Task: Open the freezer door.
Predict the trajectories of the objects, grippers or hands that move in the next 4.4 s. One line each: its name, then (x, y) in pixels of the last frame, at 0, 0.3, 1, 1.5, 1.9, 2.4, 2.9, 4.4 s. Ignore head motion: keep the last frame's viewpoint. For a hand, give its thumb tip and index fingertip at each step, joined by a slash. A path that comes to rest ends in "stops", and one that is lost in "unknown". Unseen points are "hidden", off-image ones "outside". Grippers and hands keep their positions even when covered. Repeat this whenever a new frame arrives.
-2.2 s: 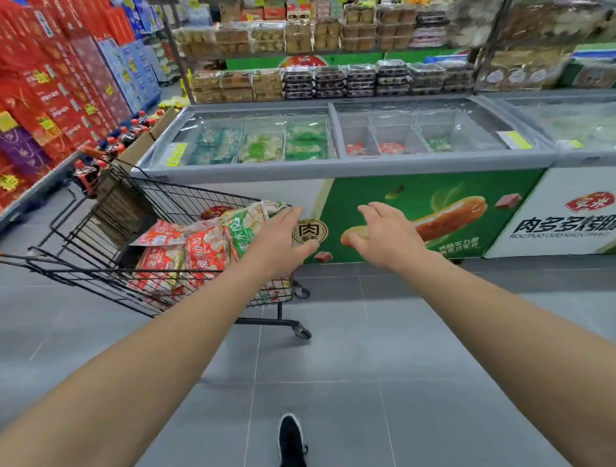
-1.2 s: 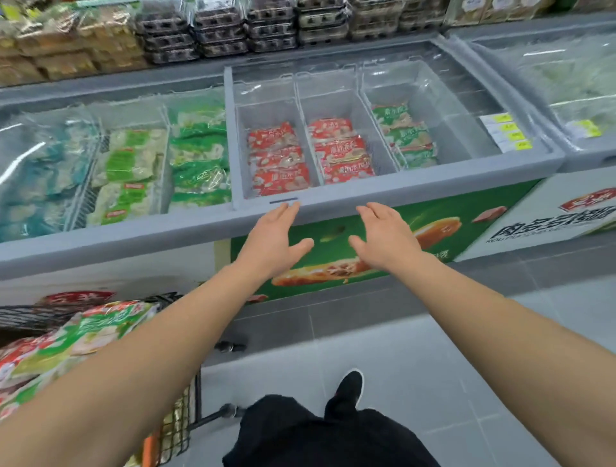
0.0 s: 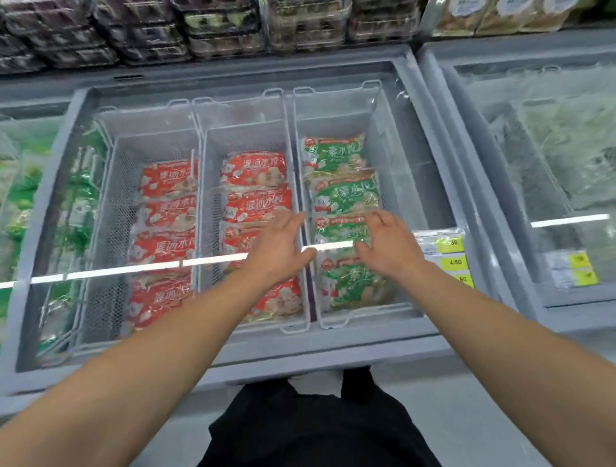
sliding glass freezer door: (250, 207) (250, 207) (305, 187) (298, 186) (263, 195) (198, 211) (191, 214) (82, 232)
left hand: (314, 248)/(301, 210) (388, 239)/(372, 201) (477, 204)/(477, 193) (476, 208)/(470, 204) (441, 216)/(437, 211) (355, 236)/(359, 211) (332, 304)/(307, 248) (122, 329)/(96, 285)
right hand: (357, 241)/(367, 212) (436, 228)/(445, 201) (481, 241)/(480, 220) (482, 243)/(481, 218) (448, 248)/(449, 221) (364, 274)/(362, 231) (352, 295)/(346, 222) (139, 315)/(140, 246)

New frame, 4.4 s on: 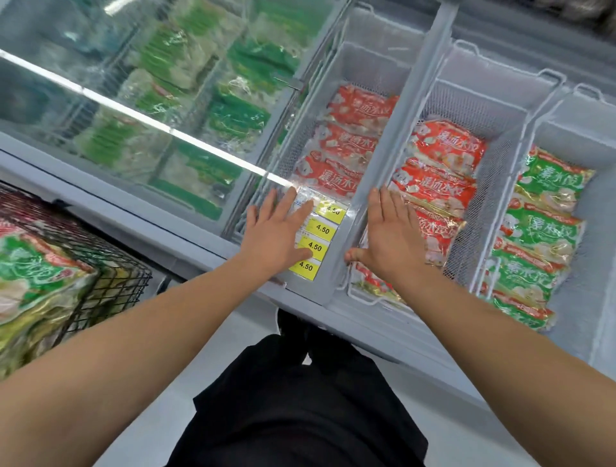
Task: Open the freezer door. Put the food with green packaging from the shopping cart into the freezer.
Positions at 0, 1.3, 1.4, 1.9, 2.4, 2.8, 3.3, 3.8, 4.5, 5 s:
sliding glass freezer door: (260, 120) (194, 96) (194, 96) (237, 91) (237, 91) hidden hidden hidden hidden hidden
black wire shopping cart: (58, 284) (58, 284) (58, 284) (58, 284) (58, 284) (58, 284) outside outside (26, 405) (88, 427)
left hand: (312, 249)/(310, 196) (203, 201)/(198, 161) (202, 210)/(197, 172) (157, 314)/(154, 289) (61, 420)/(57, 399) (12, 440)/outside (40, 423)/(12, 400) (72, 435)/(32, 418) outside/(116, 453) outside
right hand: (341, 249)/(377, 184) (236, 203)/(261, 146) (236, 210)/(249, 164) (197, 314)/(193, 284) (94, 387)/(85, 356) (47, 391)/(40, 364) (71, 374)/(43, 348) (98, 395)/(60, 366) (172, 431)/(139, 395) (228, 450)/(189, 416)

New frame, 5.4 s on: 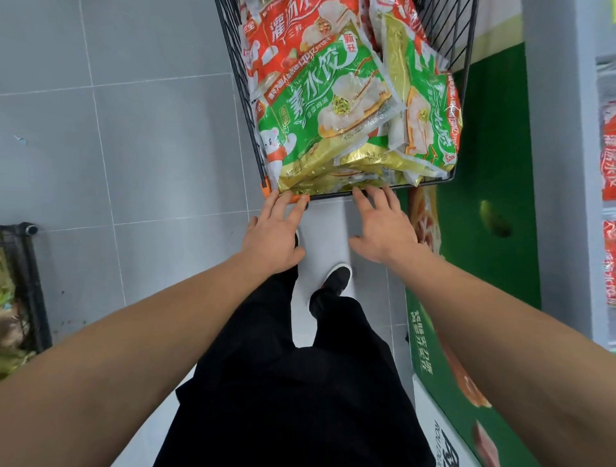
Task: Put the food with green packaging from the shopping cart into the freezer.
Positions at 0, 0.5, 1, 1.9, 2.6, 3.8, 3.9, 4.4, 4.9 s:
black wire shopping cart: (346, 82) (349, 125) (350, 165) (331, 108) stops
green dumpling bag: (330, 104) (330, 104) (330, 104) (331, 208) (363, 224) outside outside outside (583, 403)
left hand: (298, 246)/(300, 194) (310, 302)/(304, 250) (312, 352)/(304, 300) (297, 285)/(291, 261) (298, 238)/(305, 241) outside outside outside (612, 394)/(611, 391)
right hand: (354, 236)/(359, 185) (357, 299)/(360, 244) (350, 351)/(361, 295) (362, 235)/(374, 225) (417, 252)/(414, 252) outside outside outside outside/(605, 444)

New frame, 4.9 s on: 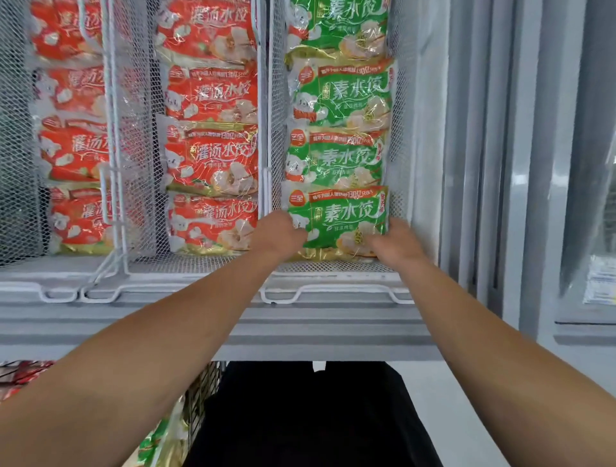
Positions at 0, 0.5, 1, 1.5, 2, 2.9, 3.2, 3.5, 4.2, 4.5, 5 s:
green dumpling bag: (94, 427) (94, 427) (94, 427) (94, 427) (109, 426) (148, 442) (154, 437) (157, 436) (250, 359) (317, 290) (345, 177)
left hand: (301, 230)/(295, 235) (295, 258)/(290, 238) (221, 436)/(218, 415) outside outside outside outside outside (149, 435)/(143, 453) (227, 344)/(224, 360) (280, 172)/(280, 168)
right hand: (359, 237)/(371, 224) (359, 263)/(359, 239) (287, 412)/(277, 386) outside outside outside/(180, 443) outside/(185, 443) (177, 443)/(174, 445) (321, 367)/(305, 386) (413, 296)/(398, 313) (424, 164)/(410, 174)

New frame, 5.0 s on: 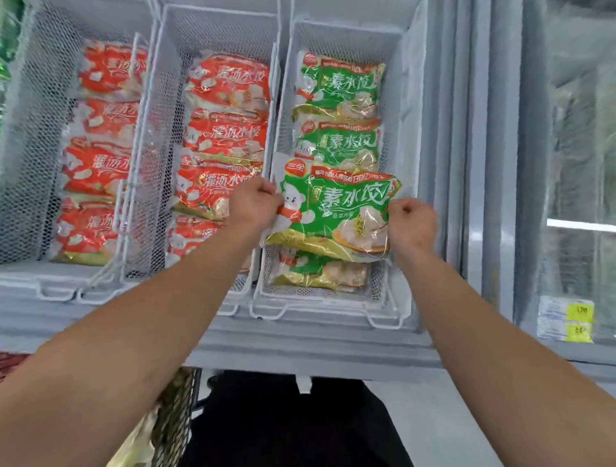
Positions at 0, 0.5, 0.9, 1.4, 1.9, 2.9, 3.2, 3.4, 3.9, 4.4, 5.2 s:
green dumpling bag: (334, 210) (332, 187) (331, 194) stops
green dumpling bag: outside outside outside outside outside outside outside outside outside (292, 396) (331, 133)
left hand: (280, 198)/(280, 194) (309, 194)/(296, 183) (295, 202)/(292, 189) (241, 372)/(241, 356) outside outside outside outside outside (213, 383)/(210, 405) (287, 142)/(285, 135)
right hand: (399, 202)/(388, 209) (351, 199)/(364, 191) (335, 221)/(343, 211) (304, 368)/(302, 344) outside outside/(94, 463) outside/(76, 462) outside (203, 447)/(198, 450) (365, 365)/(366, 374) (382, 130)/(375, 135)

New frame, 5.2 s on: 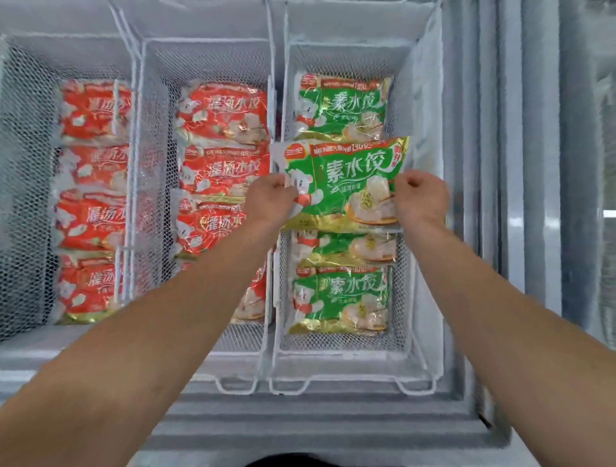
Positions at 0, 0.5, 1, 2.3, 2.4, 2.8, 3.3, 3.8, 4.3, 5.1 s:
green dumpling bag: (344, 185) (347, 164) (343, 154) stops
green dumpling bag: outside outside outside outside outside outside outside outside outside (357, 245)
left hand: (294, 194)/(292, 191) (321, 168)/(320, 160) (301, 246)/(295, 226) outside outside outside outside outside outside (282, 234)/(292, 244)
right hand: (401, 173)/(392, 177) (363, 181)/(383, 167) (350, 256)/(355, 230) outside outside outside outside outside outside (431, 232)/(418, 233)

